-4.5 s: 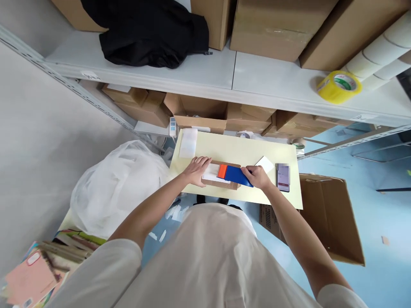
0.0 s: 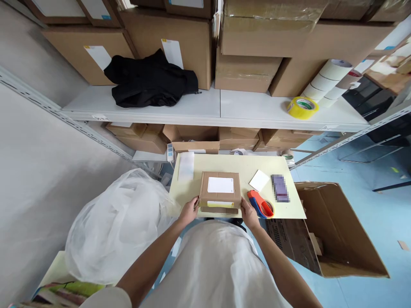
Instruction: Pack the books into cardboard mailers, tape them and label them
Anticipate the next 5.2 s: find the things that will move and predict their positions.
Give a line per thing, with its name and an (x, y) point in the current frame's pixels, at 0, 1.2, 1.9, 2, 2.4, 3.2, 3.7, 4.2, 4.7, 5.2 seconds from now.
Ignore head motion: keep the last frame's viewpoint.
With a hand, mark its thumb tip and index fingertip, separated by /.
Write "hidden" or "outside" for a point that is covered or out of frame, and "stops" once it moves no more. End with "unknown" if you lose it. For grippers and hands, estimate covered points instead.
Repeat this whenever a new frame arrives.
white foam-wrapped book: (186, 166) (186, 166) (186, 166) (186, 166) (186, 166) (184, 163) (223, 180) (222, 189) (217, 190) (217, 190)
left hand: (199, 208)/(201, 197) (206, 202)/(205, 188) (205, 207)/(200, 175) (203, 205)/(199, 176) (189, 179)/(188, 172) (177, 171)/(178, 167) (207, 176)/(215, 176) (215, 189)/(219, 182) (201, 210)/(198, 180) (203, 197)/(204, 187)
right hand: (242, 208)/(238, 197) (241, 203)/(234, 185) (240, 205)/(238, 172) (240, 205)/(239, 172) (240, 204)/(239, 172) (237, 203)/(237, 173) (235, 206)/(235, 176) (236, 207)/(236, 175) (251, 198)/(253, 181) (239, 201)/(234, 194)

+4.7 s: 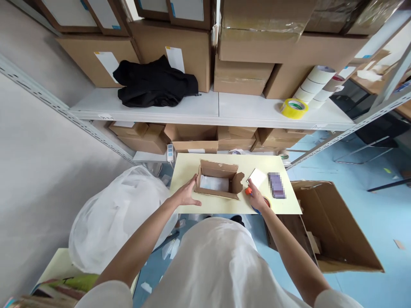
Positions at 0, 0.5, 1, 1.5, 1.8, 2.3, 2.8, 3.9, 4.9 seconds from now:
small cardboard mailer box with white label: (217, 180) (218, 183) (219, 182) (218, 184) (220, 183) (219, 184) stops
blue and orange tape dispenser: (257, 199) (257, 199) (257, 199) (257, 199) (257, 199) (244, 189) (229, 178) (232, 179) (234, 178)
left hand: (201, 204)/(198, 176) (203, 191)/(204, 183) (201, 187)/(201, 182) (203, 187)/(201, 177) (215, 191)/(214, 178) (215, 196)/(213, 180) (215, 199)/(214, 183) unknown
right hand: (249, 193)/(251, 177) (237, 196)/(233, 189) (234, 179)/(239, 160) (233, 190)/(231, 178) (240, 188)/(242, 178) unknown

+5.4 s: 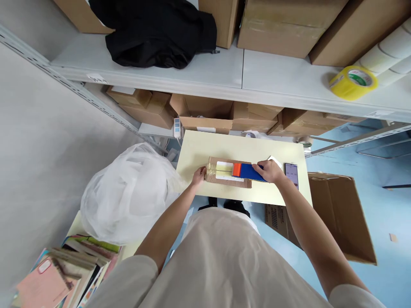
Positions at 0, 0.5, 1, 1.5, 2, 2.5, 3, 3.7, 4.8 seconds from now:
small cardboard mailer box with white label: (228, 174) (229, 173) (230, 171) (228, 168) (224, 170) (225, 168) (223, 169) (227, 172) (223, 166)
blue and orange tape dispenser: (248, 172) (249, 171) (272, 173) (267, 169) (263, 169) (274, 180) (270, 185) stops
right hand: (253, 165)/(260, 174) (252, 166)/(257, 174) (273, 167)/(278, 174) (267, 166)/(271, 171) (256, 166)/(261, 170) (275, 184)/(274, 184) (265, 191)/(266, 183) (245, 174)/(246, 168) (265, 193)/(267, 188)

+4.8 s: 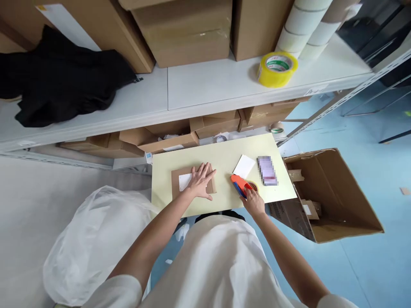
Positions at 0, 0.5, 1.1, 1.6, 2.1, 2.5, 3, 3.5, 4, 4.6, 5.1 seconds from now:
small cardboard mailer box with white label: (192, 182) (184, 182) (186, 184) (186, 184) (188, 184) (180, 187) (178, 187) (180, 191) (194, 183) (194, 184) (192, 171)
blue and orange tape dispenser: (243, 187) (235, 178) (228, 181) (229, 178) (228, 206) (219, 208) (217, 209) (211, 189) (215, 171) (229, 210) (218, 166)
left hand: (210, 200)/(215, 171) (209, 187)/(206, 168) (224, 170)/(221, 173) (221, 168)/(217, 169) (207, 174)/(206, 172) (201, 177)/(201, 175) (190, 190)/(198, 182) (189, 179)/(189, 171) (202, 176)/(206, 164) (204, 174)/(203, 165) (197, 172)/(191, 157)
right hand: (242, 196)/(244, 190) (239, 188)/(238, 188) (233, 189)/(231, 190) (232, 185)/(231, 190) (230, 202)/(223, 208) (221, 205)/(216, 210) (219, 205)/(213, 208) (215, 185)/(208, 187) (219, 168)/(218, 169) (232, 218)/(230, 201) (223, 172)/(222, 161)

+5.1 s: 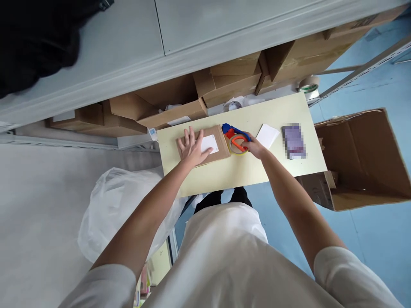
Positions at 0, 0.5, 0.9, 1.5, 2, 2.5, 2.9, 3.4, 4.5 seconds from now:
small cardboard mailer box with white label: (204, 146) (201, 146) (201, 147) (209, 147) (209, 147) (198, 152) (196, 159) (196, 157) (202, 158)
blue and orange tape dispenser: (236, 139) (243, 156) (240, 163) (234, 134) (246, 172) (234, 149) (248, 153) (249, 146) outside
left hand: (210, 148)/(200, 130) (213, 149)/(209, 131) (211, 145)/(200, 129) (214, 145)/(205, 122) (212, 141)/(198, 124) (212, 154)/(199, 137) (217, 161)/(211, 149) (219, 162)/(213, 149) (190, 169)/(179, 158)
right hand: (241, 146)/(238, 133) (248, 166)/(245, 150) (243, 173)/(244, 156) (237, 144)/(233, 130) (251, 183)/(249, 167) (237, 151)/(238, 146) (255, 152)/(243, 146) (245, 143)/(240, 140) outside

